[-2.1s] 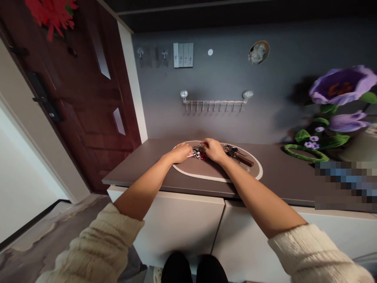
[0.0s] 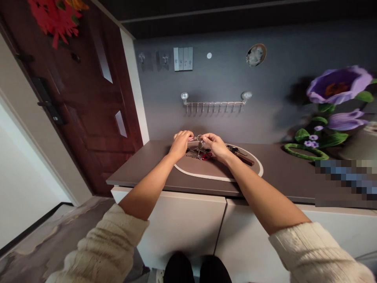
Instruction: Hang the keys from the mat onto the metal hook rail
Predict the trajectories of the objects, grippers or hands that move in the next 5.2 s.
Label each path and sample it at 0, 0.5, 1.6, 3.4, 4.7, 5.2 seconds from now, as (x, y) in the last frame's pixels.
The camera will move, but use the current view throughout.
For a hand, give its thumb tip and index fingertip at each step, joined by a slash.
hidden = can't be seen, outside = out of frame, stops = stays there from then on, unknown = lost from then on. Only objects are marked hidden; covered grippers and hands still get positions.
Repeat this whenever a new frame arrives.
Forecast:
pink loop keychain: (197, 141) (199, 144) (194, 144) hidden (185, 123) (185, 123)
left hand: (191, 137)/(194, 139) (197, 140)/(198, 141) (196, 133)/(197, 135) (180, 131)/(182, 133) (188, 148)/(188, 150) (188, 144)/(188, 145)

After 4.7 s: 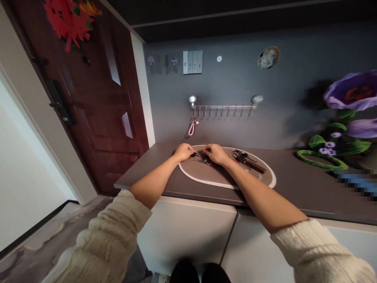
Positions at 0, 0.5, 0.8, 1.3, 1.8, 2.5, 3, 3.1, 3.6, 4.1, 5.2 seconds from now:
black-headed keys on ring: (196, 155) (195, 153) (198, 150) (198, 148) (203, 144) (205, 121) (201, 119) (201, 120) (200, 121) stops
left hand: (194, 152)/(194, 155) (195, 148)/(195, 149) (197, 145)/(197, 146) (199, 143)/(197, 144) (203, 141)/(201, 142) (194, 140)/(195, 143) (194, 140)/(196, 142) (194, 140)/(196, 143) (193, 140)/(195, 143) (199, 145)/(200, 147) (204, 153)/(206, 154)
right hand: (204, 150)/(202, 153) (203, 151)/(201, 152) (201, 149)/(200, 150) (200, 145)/(201, 147) (204, 139)/(205, 142) (207, 118)/(205, 119) (203, 114)/(201, 116) (203, 114)/(201, 116) (203, 118)/(201, 119) (206, 122)/(205, 124) (213, 151)/(210, 150)

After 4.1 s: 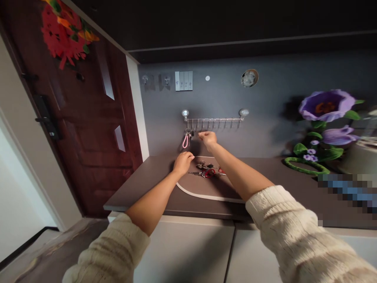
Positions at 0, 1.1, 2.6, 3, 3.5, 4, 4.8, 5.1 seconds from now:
brown strap keychain: (201, 167) (202, 166) (200, 160) (200, 160) (202, 159) (203, 155) (199, 139) (199, 139)
left hand: (193, 157)/(194, 159) (199, 164)/(200, 165) (197, 151)/(196, 153) (198, 151)/(197, 152) (200, 151)/(199, 151) (195, 153)/(197, 154) (191, 153)/(193, 155) (190, 153)/(192, 155)
right hand: (199, 134)/(198, 136) (207, 162)/(204, 162) (202, 154)/(201, 154) (201, 154)/(201, 154) (203, 152)/(204, 154) (205, 143)/(206, 146) (201, 128)/(199, 130) unknown

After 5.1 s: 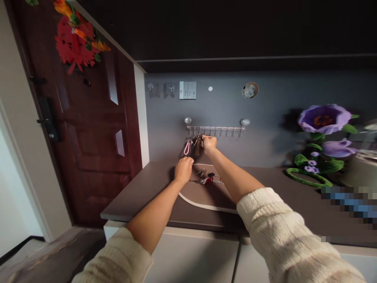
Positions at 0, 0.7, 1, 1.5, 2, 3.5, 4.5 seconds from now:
bunch of silver keys: hidden (202, 178) (202, 178) (202, 178) (202, 178) (202, 170) (204, 162)
left hand: (192, 161)/(193, 163) (191, 162)/(194, 164) (193, 163)/(194, 165) (197, 168)/(198, 167) (200, 172)/(201, 173) (200, 164)/(200, 167) (202, 161)/(203, 161)

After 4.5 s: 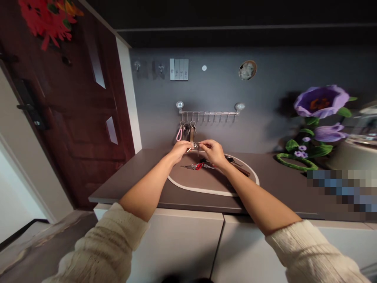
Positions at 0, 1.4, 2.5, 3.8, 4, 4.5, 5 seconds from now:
bunch of silver keys: (196, 147) (202, 125) (199, 129) stops
silver key on ring: (188, 167) (188, 167) (188, 167) (191, 166) (191, 166) (191, 163) (194, 157)
left hand: (194, 146)/(195, 147) (189, 150)/(192, 152) (189, 150)/(191, 153) (191, 166)/(194, 165) (191, 166)/(193, 165) (191, 160)/(193, 158) (194, 153)/(194, 151)
right hand: (200, 144)/(199, 145) (204, 120)/(202, 121) (202, 124)/(200, 124) (200, 154)/(198, 155) (199, 154)/(198, 155) (198, 155)/(197, 156) (198, 154)/(196, 153)

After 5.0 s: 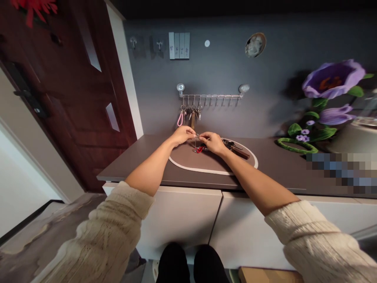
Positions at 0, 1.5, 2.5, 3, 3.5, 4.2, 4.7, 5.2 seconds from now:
silver key on ring: (196, 141) (205, 126) (206, 112) stops
left hand: (196, 137)/(195, 135) (198, 135)/(198, 135) (196, 137)/(198, 139) (196, 139)/(198, 139) (197, 140)/(199, 140) stops
right hand: (200, 138)/(198, 138) (206, 122)/(207, 124) (209, 107)/(208, 108) unknown

